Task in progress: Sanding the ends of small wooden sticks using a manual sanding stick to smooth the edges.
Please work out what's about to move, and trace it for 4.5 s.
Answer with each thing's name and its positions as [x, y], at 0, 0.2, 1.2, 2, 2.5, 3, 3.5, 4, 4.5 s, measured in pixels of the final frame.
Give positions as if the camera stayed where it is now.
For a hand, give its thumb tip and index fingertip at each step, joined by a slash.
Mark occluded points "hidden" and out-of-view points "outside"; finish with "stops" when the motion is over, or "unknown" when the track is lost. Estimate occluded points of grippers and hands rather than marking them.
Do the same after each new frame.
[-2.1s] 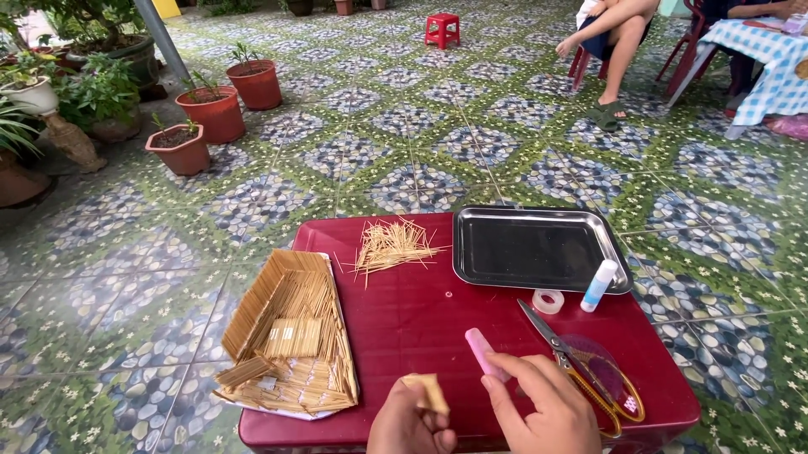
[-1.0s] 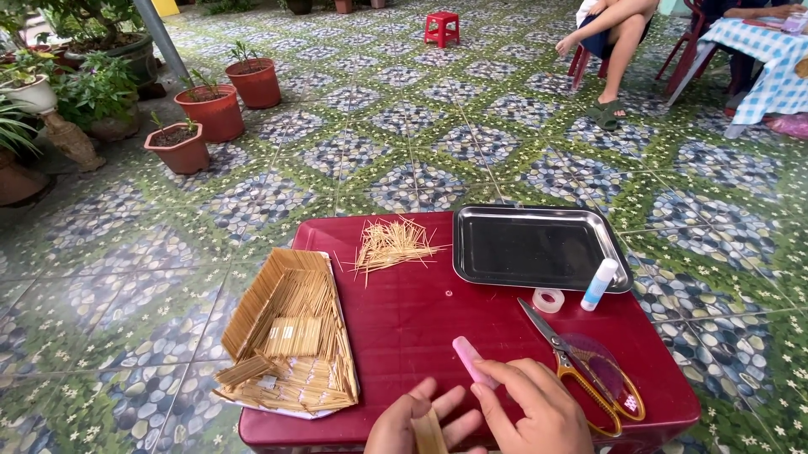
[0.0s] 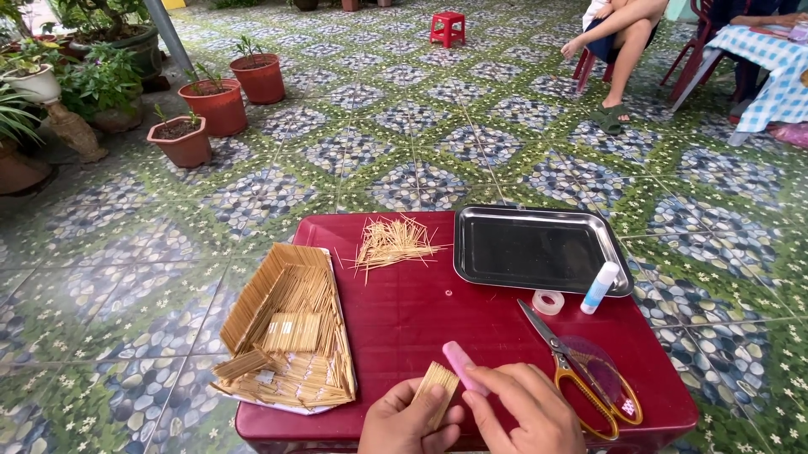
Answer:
pink sanding stick: [465, 367] [454, 377] [451, 376] [458, 366] [472, 361] [451, 372] [452, 368] [480, 357] [484, 356]
left hand: [443, 386]/[443, 385] [446, 388]/[446, 382] [436, 386]/[447, 373] [431, 384]/[445, 370] [428, 382]/[443, 371] [427, 381]/[442, 367] [430, 384]/[443, 366] [428, 382]/[441, 373] [429, 381]/[441, 373]
right hand: [468, 389]/[464, 369] [456, 397]/[453, 374] [457, 401]/[445, 356] [459, 395]/[449, 352] [471, 391]/[466, 361] [460, 398]/[448, 357] [460, 400]/[446, 359] [478, 388]/[475, 361] [486, 381]/[491, 344]

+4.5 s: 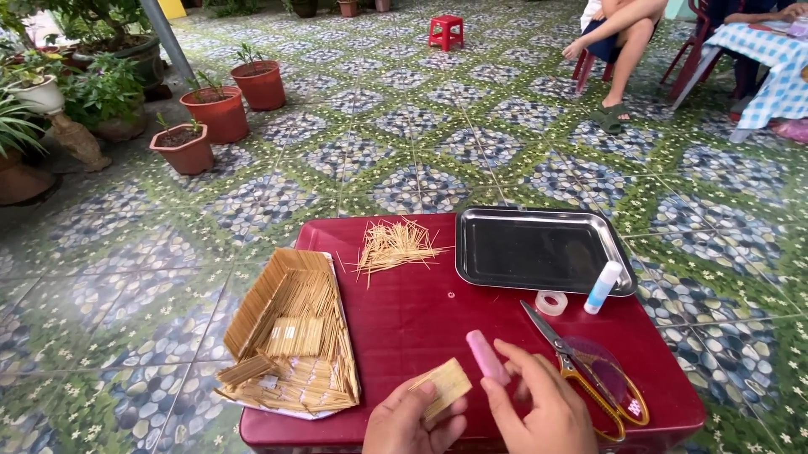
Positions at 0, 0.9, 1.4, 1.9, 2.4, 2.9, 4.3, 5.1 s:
pink sanding stick: [487, 357] [509, 396] [514, 394] [517, 392] [522, 388] [524, 386] [514, 392] [516, 392]
small flat panel of toothpicks: [442, 387] [468, 400] [469, 402] [472, 400] [477, 393] [479, 392] [469, 398] [472, 397]
left hand: [433, 383]/[445, 375] [462, 395]/[461, 404] [459, 396]/[457, 406] [449, 391]/[448, 404] [401, 369]/[412, 407] [405, 366]/[408, 403] [466, 404]/[463, 416] [469, 406]/[465, 414]
right hand: [490, 382]/[495, 344] [465, 398]/[464, 404] [469, 394]/[476, 409] [473, 390]/[478, 403] [479, 384]/[478, 397] [482, 384]/[480, 395] [469, 391]/[474, 406] [472, 389]/[479, 406]

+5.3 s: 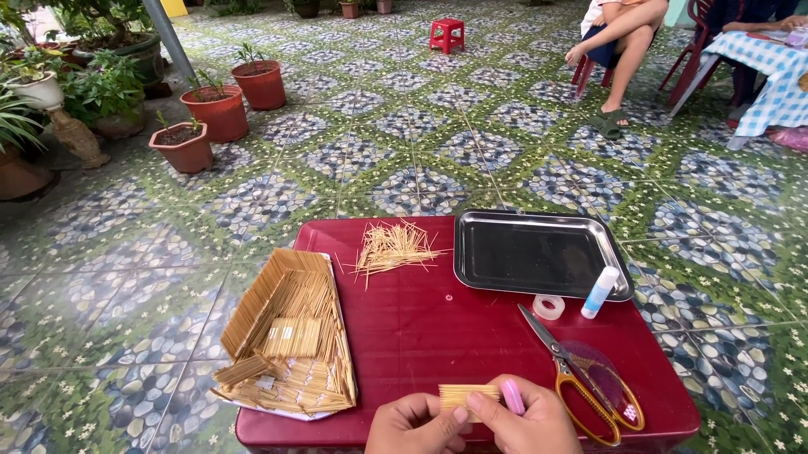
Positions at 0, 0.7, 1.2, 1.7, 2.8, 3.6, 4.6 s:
pink sanding stick: [513, 396] [518, 392] [509, 397] [515, 393] [514, 393] [505, 399] [560, 364]
small flat panel of toothpicks: [468, 401] [474, 397] [463, 394] [468, 391] [466, 392] [456, 398] [448, 397]
left hand: [468, 408]/[463, 419] [462, 405]/[457, 411] [459, 402]/[456, 409] [453, 402]/[451, 410] [462, 408]/[457, 415] [450, 397]/[442, 406] [442, 392]/[428, 409]
right hand: [468, 394]/[476, 410] [476, 389]/[474, 401] [469, 396]/[489, 417] [473, 393]/[482, 410] [473, 392]/[476, 408] [470, 401]/[490, 413] [552, 366]/[555, 349]

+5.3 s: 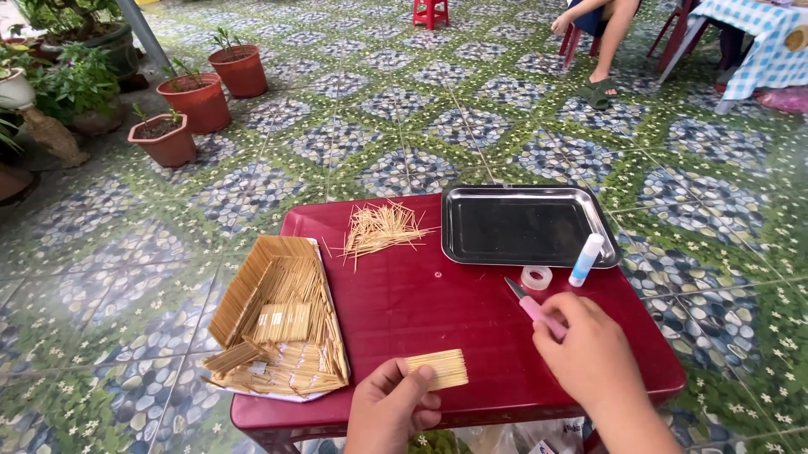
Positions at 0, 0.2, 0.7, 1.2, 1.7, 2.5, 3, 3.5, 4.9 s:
pink sanding stick: [542, 317] [545, 306] [462, 364] [467, 360] [457, 364] [462, 351] [449, 365] [451, 355] [444, 363]
small flat panel of toothpicks: [437, 370] [436, 370] [430, 376] [423, 377] [415, 363] [431, 373] [429, 382] stops
left hand: [431, 367]/[420, 382] [429, 366]/[416, 382] [427, 372]/[428, 374] [436, 380]/[417, 356] [419, 361]/[423, 358] [426, 369]/[436, 370] stops
right hand: [540, 330]/[546, 320] [542, 320]/[546, 305] [454, 374]/[446, 374] [468, 378]/[458, 351] [459, 385]/[456, 365] [459, 373]/[464, 362] [452, 377]/[454, 367] [454, 375]/[459, 367] [445, 378]/[452, 373]

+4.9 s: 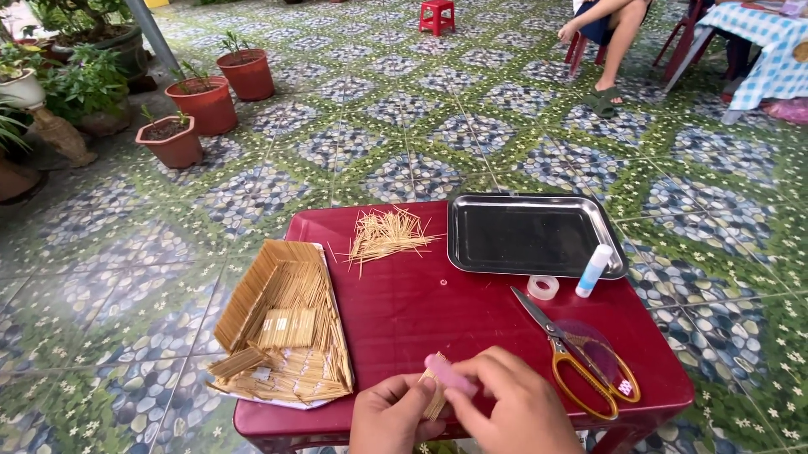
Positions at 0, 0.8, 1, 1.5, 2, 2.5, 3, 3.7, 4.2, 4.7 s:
pink sanding stick: [451, 375] [468, 360] [454, 372] [468, 363] [455, 372] [454, 369] [475, 358] [474, 356] [487, 348] [489, 345]
small flat panel of toothpicks: [432, 391] [438, 384] [436, 391] [439, 385] [434, 390] [435, 389] [440, 385] [439, 384] [439, 370] [444, 365]
left hand: [432, 377]/[439, 379] [432, 378]/[442, 381] [434, 379]/[444, 382] [433, 379]/[442, 381] [432, 378]/[441, 380] [433, 380]/[441, 380] [431, 378]/[441, 382] [431, 377]/[440, 382] [432, 372]/[442, 359] [431, 373]/[450, 362]
right hand: [451, 390]/[458, 384] [465, 382]/[470, 373] [455, 389]/[461, 383] [465, 383]/[470, 376] [459, 388]/[462, 380] [456, 387]/[463, 380] [471, 380]/[475, 369] [469, 378]/[476, 369] [487, 366]/[489, 362] [487, 363]/[490, 354]

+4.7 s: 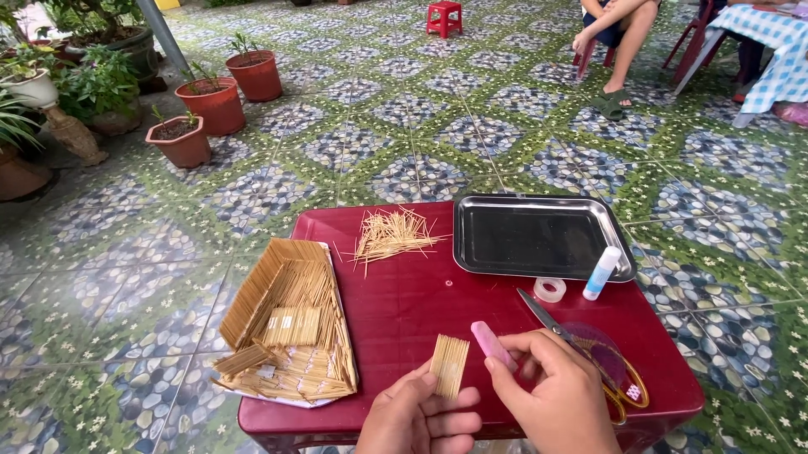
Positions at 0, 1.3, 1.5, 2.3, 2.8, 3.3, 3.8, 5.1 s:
pink sanding stick: [494, 346] [492, 347] [479, 358] [460, 377] [472, 362] [458, 371] [457, 371] [473, 362]
small flat panel of toothpicks: [448, 366] [439, 371] [442, 377] [438, 394] [445, 385] [436, 394] [437, 392] [443, 385]
left hand: [435, 373]/[455, 362] [438, 383]/[427, 353] [440, 381]/[432, 362] [440, 377]/[442, 372] stops
right hand: [492, 364]/[494, 355] [491, 366]/[493, 355] [482, 378]/[480, 362] [460, 387]/[468, 378] [466, 381]/[475, 373] [458, 385]/[463, 379] [458, 389]/[465, 380] [470, 379]/[477, 371]

